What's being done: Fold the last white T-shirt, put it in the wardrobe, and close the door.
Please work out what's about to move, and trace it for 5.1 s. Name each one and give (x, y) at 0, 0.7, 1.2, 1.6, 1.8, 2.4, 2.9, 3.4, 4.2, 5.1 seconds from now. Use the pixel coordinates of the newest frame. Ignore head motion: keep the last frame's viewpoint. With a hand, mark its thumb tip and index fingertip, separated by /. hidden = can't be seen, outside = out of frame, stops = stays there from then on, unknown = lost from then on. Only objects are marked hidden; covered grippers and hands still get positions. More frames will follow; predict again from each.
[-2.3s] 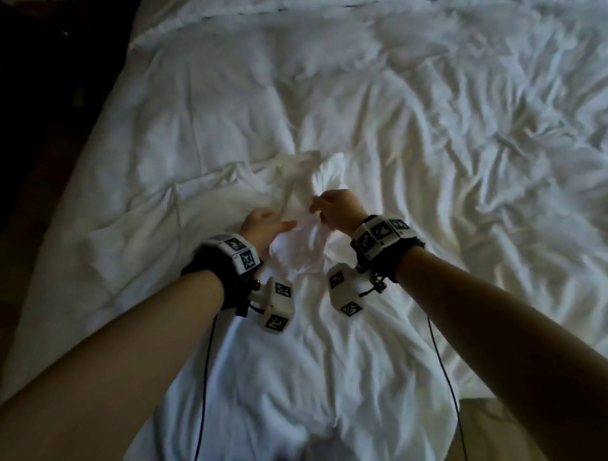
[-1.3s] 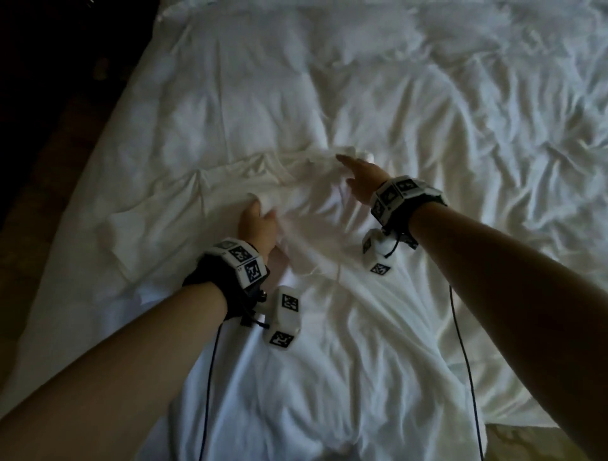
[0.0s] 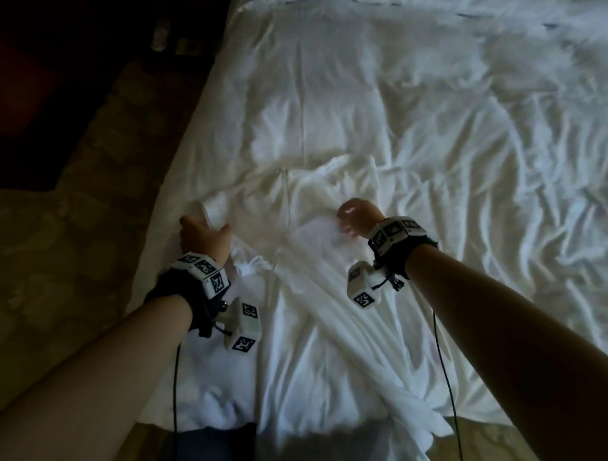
white T-shirt: (313, 290) (338, 329) (347, 334) (330, 350) (319, 339) (316, 285) (316, 285) (319, 277) (322, 272) (316, 269)
left hand: (227, 224)/(201, 225) (286, 284)/(280, 304) (349, 322)/(343, 341) (311, 322)/(304, 347) (277, 329)/(273, 361) (257, 299)/(253, 301) (242, 229)/(244, 241) (223, 189)/(201, 172) (250, 193)/(240, 208) (274, 179)/(270, 179)
right hand: (338, 216)/(338, 214) (392, 319)/(395, 340) (413, 413)/(409, 391) (355, 456)/outside outside (385, 289)/(384, 301) (367, 212)/(379, 217) (358, 162)/(355, 167) (354, 170)/(373, 166) (364, 170)/(364, 174)

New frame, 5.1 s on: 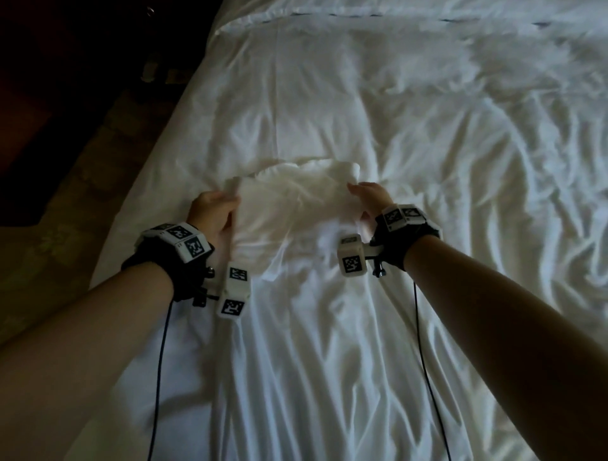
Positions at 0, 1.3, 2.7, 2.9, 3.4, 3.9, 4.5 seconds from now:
white T-shirt: (304, 299) (309, 312) (298, 310) (297, 312) (299, 328) (295, 381) (298, 421)
left hand: (241, 202)/(239, 202) (221, 212)/(222, 200) (250, 197)/(245, 198) (246, 202)/(244, 195) (217, 247)/(230, 230) (210, 334)/(210, 337) (235, 428)/(231, 434)
right hand: (346, 185)/(348, 189) (385, 196)/(368, 181) (343, 189)/(347, 197) (346, 190)/(348, 189) (385, 229)/(379, 219) (387, 308)/(378, 314) (335, 415)/(352, 444)

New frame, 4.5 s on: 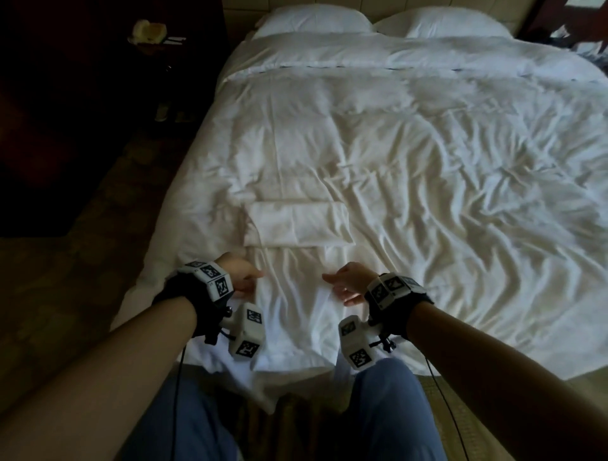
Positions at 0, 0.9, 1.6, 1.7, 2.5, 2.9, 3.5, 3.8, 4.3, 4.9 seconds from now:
white T-shirt: (299, 280) (297, 286) (305, 262) (308, 265) (310, 287) (309, 282) (305, 281) (305, 281) (304, 281) (305, 241)
left hand: (263, 279)/(261, 281) (258, 274)/(268, 274) (261, 264)/(270, 259) (260, 270)/(271, 263) (280, 348)/(279, 347) (259, 335)/(261, 341) (251, 318)/(233, 324) (248, 247)/(241, 262) (259, 219)/(256, 231) (260, 170)/(249, 161)
right hand: (321, 276)/(332, 290) (327, 294)/(334, 286) (367, 275)/(365, 264) (385, 277)/(380, 268) (389, 312)/(358, 303) (384, 321)/(357, 314) (368, 301)/(382, 305) (363, 248)/(366, 251) (340, 214)/(349, 224) (339, 164)/(333, 163)

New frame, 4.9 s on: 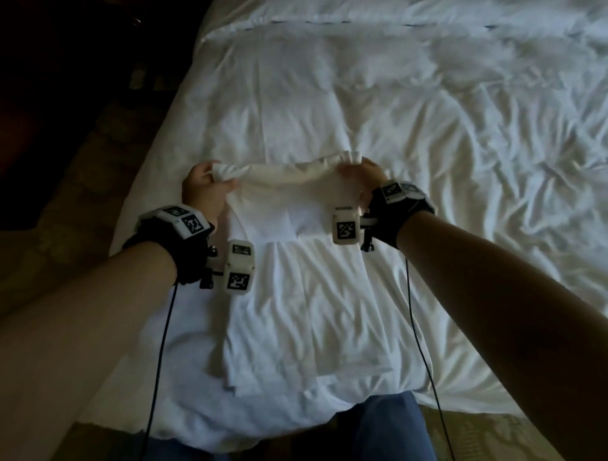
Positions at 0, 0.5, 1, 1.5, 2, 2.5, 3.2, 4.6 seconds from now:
white T-shirt: (299, 266) (306, 284) (297, 289) (297, 270) (289, 252) (290, 275) (289, 280) outside
left hand: (238, 182)/(224, 168) (234, 233)/(235, 218) (253, 263)/(240, 261) (259, 243)/(249, 242) (241, 249)/(237, 232) (255, 271)/(244, 275) (250, 324)/(247, 257) unknown
right hand: (344, 171)/(336, 169) (374, 230)/(366, 214) (356, 260)/(349, 256) (335, 239)/(345, 227) (355, 232)/(345, 220) (331, 261)/(331, 251) (324, 314)/(328, 245) unknown

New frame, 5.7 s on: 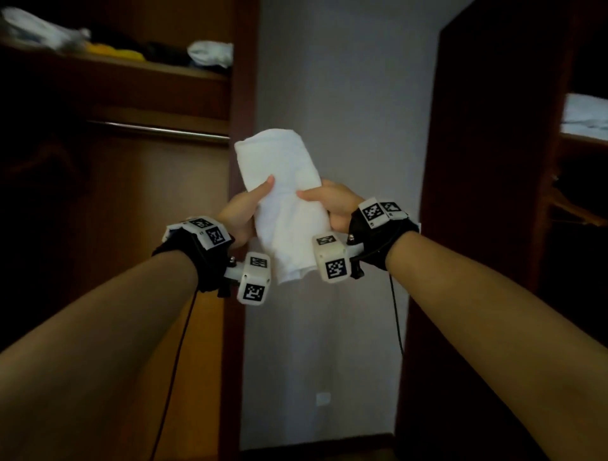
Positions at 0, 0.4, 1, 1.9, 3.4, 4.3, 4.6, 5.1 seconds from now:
white T-shirt: (283, 204) (172, 180) (82, 107) (60, 2) (68, 41) (10, 35) hidden hidden
left hand: (278, 177)/(280, 193) (165, 165)/(164, 160) (67, 116)/(84, 125) (71, 98)/(82, 100) (80, 123)/(88, 128) outside outside outside
right hand: (298, 199)/(292, 190) (179, 178)/(193, 147) (112, 113)/(97, 81) (77, 9)/outside (57, 57)/(53, 27) outside outside/(4, 130) outside/(5, 139)

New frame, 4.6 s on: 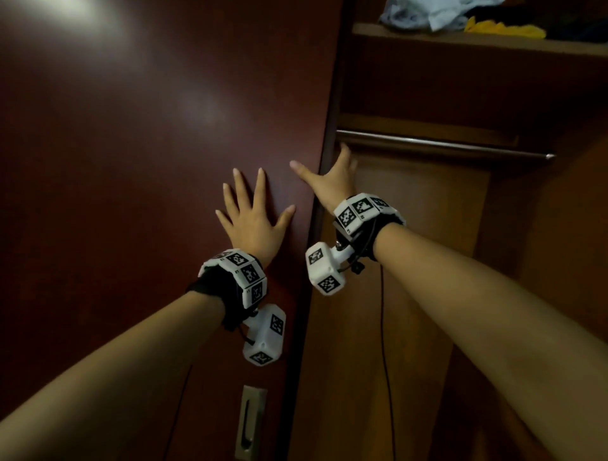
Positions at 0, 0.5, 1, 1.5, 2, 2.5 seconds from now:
dark red wooden sliding wardrobe door: (157, 223) (195, 235) (267, 240) (360, 249) (431, 255) (461, 258)
left hand: (293, 205)/(260, 169) (306, 207)/(274, 173) (369, 216)/(337, 182) (462, 243)/(432, 202) (548, 283)/(531, 228) (569, 296)/(553, 236)
right hand: (294, 163)/(342, 143) (305, 160)/(332, 154) (374, 174)/(387, 126) (472, 190)/(464, 154) (553, 220)/(566, 170) (606, 230)/outside

